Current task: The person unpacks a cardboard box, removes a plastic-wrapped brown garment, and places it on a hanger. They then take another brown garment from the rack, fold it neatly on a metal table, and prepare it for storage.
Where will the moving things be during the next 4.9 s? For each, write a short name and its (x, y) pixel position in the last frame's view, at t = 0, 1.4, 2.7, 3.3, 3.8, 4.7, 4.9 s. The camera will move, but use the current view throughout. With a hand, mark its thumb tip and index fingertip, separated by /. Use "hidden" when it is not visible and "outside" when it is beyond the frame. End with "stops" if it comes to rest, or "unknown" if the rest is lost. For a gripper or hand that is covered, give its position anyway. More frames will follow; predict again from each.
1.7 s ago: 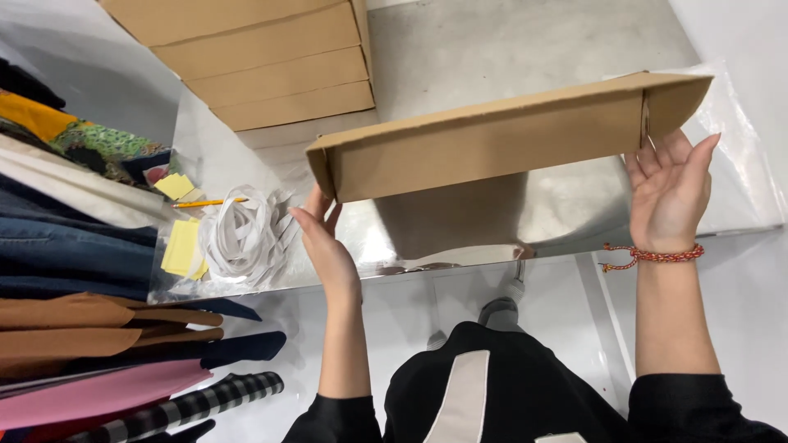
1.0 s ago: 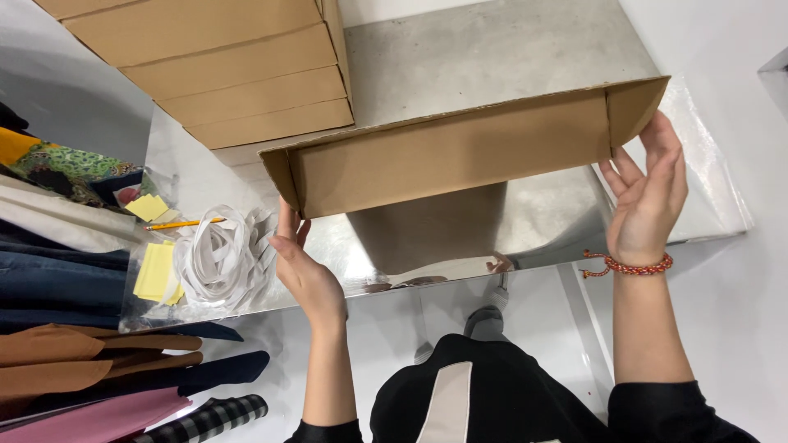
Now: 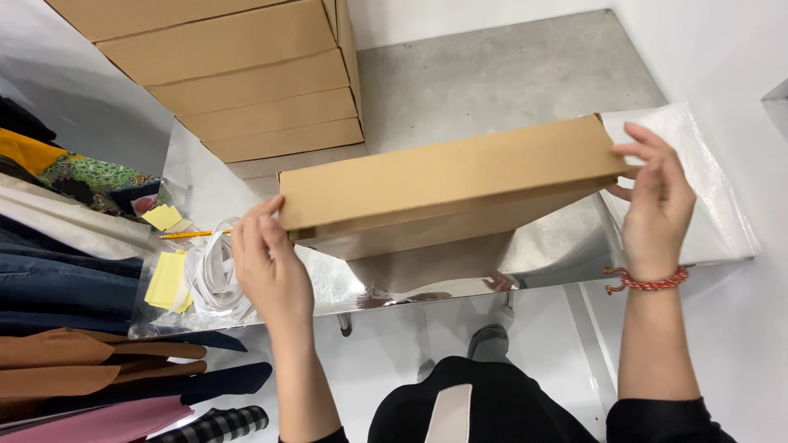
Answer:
flat brown cardboard box: (449, 191) outside outside hidden hidden hidden hidden
left hand: (263, 220)/(281, 201) (138, 175)/(73, 145) outside (349, 190)/(325, 168) (401, 275)/(392, 251) (603, 207)/(576, 202) (635, 180)/(604, 184)
right hand: (656, 158)/(616, 153) (567, 100)/(667, 65) outside (410, 179)/(419, 142) (499, 269)/(509, 242) (690, 242)/(667, 241) (717, 245)/(690, 253)

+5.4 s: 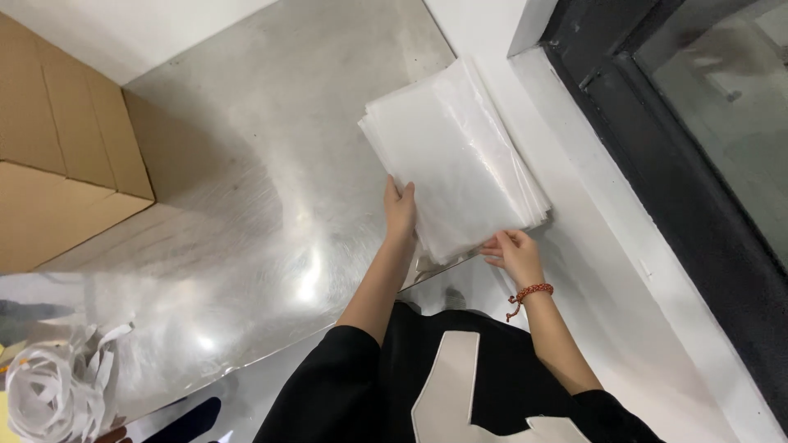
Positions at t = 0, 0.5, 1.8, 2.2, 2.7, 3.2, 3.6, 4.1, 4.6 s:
stack of clear plastic bags: (453, 160) (453, 155) (431, 164) (336, 178) (227, 140) (211, 114) stops
left hand: (418, 176)/(395, 170) (424, 198)/(398, 189) (415, 238)/(399, 231) (319, 249)/(308, 251) (212, 206)/(215, 214) (206, 186)/(194, 198) (193, 223)/(166, 209) (235, 262)/(228, 243) (277, 326)/(262, 309)
right hand: (496, 233)/(493, 234) (499, 226)/(507, 224) (479, 219)/(519, 225) (397, 213)/(433, 194) (252, 171)/(279, 161) (236, 151)/(261, 137) (229, 196)/(236, 168) (254, 258)/(248, 238) (303, 301)/(300, 277)

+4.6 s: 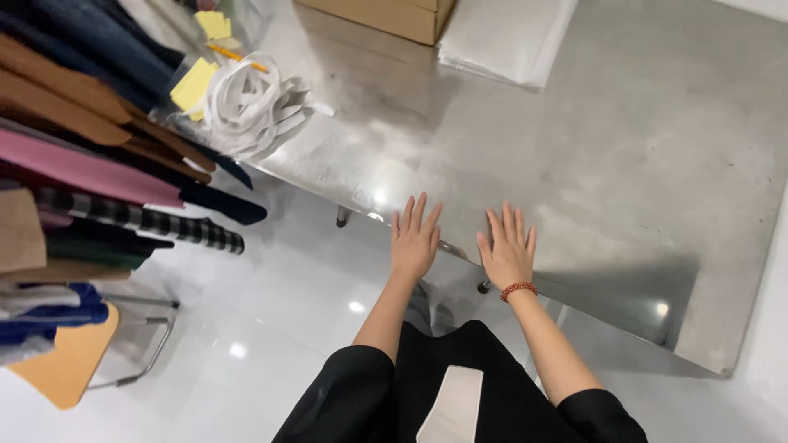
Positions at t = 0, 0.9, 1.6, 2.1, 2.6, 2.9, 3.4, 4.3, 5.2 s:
brown T-shirt: (68, 117) (68, 117) (68, 117) (68, 117) (11, 94) (2, 101) (15, 104) (72, 172) (167, 262)
left hand: (438, 227)/(440, 203) (192, 231)/(189, 227) outside outside outside outside outside outside (23, 261)/(23, 267)
right hand: (479, 231)/(488, 211) (224, 222)/(225, 218) outside outside outside outside outside outside (89, 209)/(77, 215)

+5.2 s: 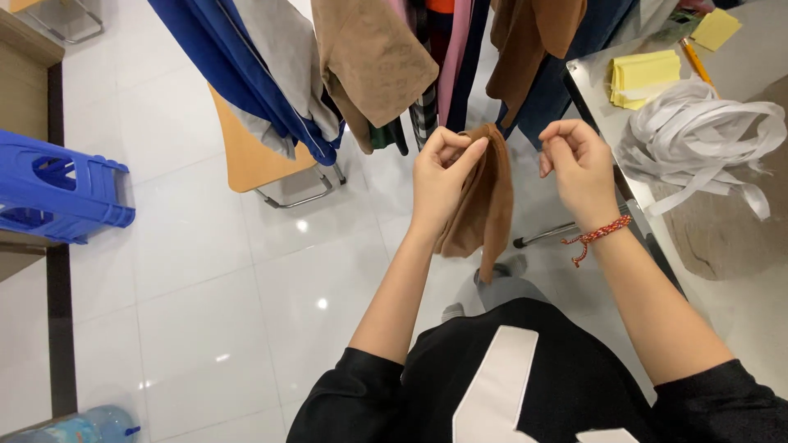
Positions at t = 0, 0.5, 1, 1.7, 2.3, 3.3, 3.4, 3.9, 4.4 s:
brown T-shirt: (483, 203) (490, 233) (524, 236) (540, 259) (564, 237) (497, 243) (502, 245) (493, 232) (503, 230)
left hand: (482, 145)/(471, 147) (496, 176)/(483, 180) (495, 190)/(481, 192) (446, 228)/(465, 208) (477, 241)/(476, 238) (372, 200)/(373, 201) (380, 202)/(378, 201) (472, 203)/(466, 198) (499, 223)/(501, 205)
right hand: (552, 141)/(543, 138) (507, 193)/(512, 185) (522, 196)/(517, 183) (597, 193)/(582, 195) (624, 182)/(619, 181) (604, 197)/(597, 203) (614, 190)/(607, 200) (522, 209)/(516, 222) (499, 215)/(497, 238)

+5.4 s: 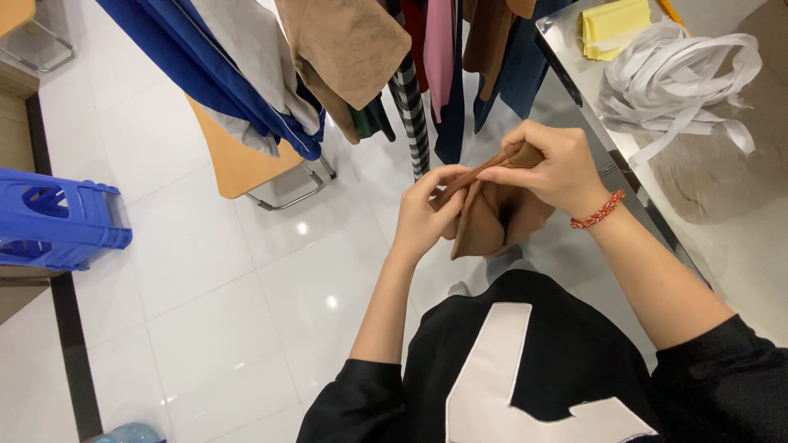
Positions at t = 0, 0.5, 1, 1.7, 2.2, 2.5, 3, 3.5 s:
brown T-shirt: (495, 203) (511, 207) (527, 195) (621, 259) outside outside outside outside
left hand: (466, 190)/(471, 169) (455, 209)/(465, 200) (461, 227)/(457, 222) (514, 265)/(513, 266) (611, 326)/(615, 327) (646, 336)/(648, 337) (736, 429)/(738, 428) outside
right hand: (480, 170)/(506, 155) (501, 161)/(522, 148) (533, 141)/(558, 129) (688, 223)/(717, 228) outside outside outside outside

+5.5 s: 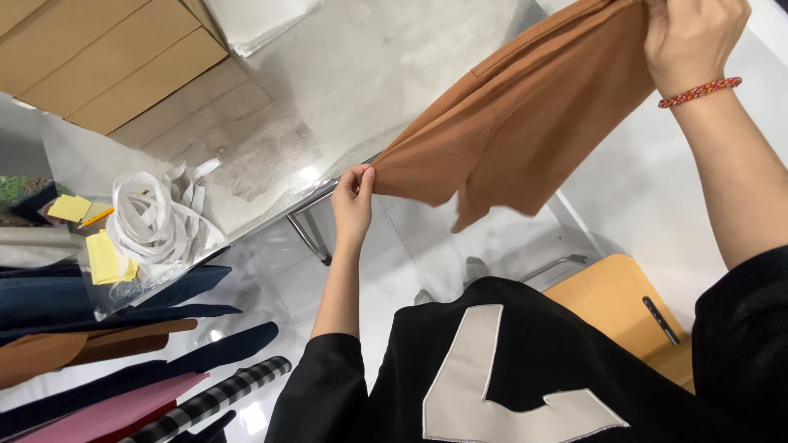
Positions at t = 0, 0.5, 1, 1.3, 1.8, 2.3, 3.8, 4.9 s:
brown T-shirt: (529, 123) (492, 68) outside outside (422, 4) outside outside outside
left hand: (368, 171)/(374, 175) (317, 137)/(325, 137) (292, 72)/(297, 73) (299, 52)/(305, 53) (299, 46)/(302, 47) (314, 32)/(300, 45) (356, 47)/(316, 24) (398, 61)/(388, 54)
right hand: outside outside outside outside outside outside (401, 61)/(390, 61) outside

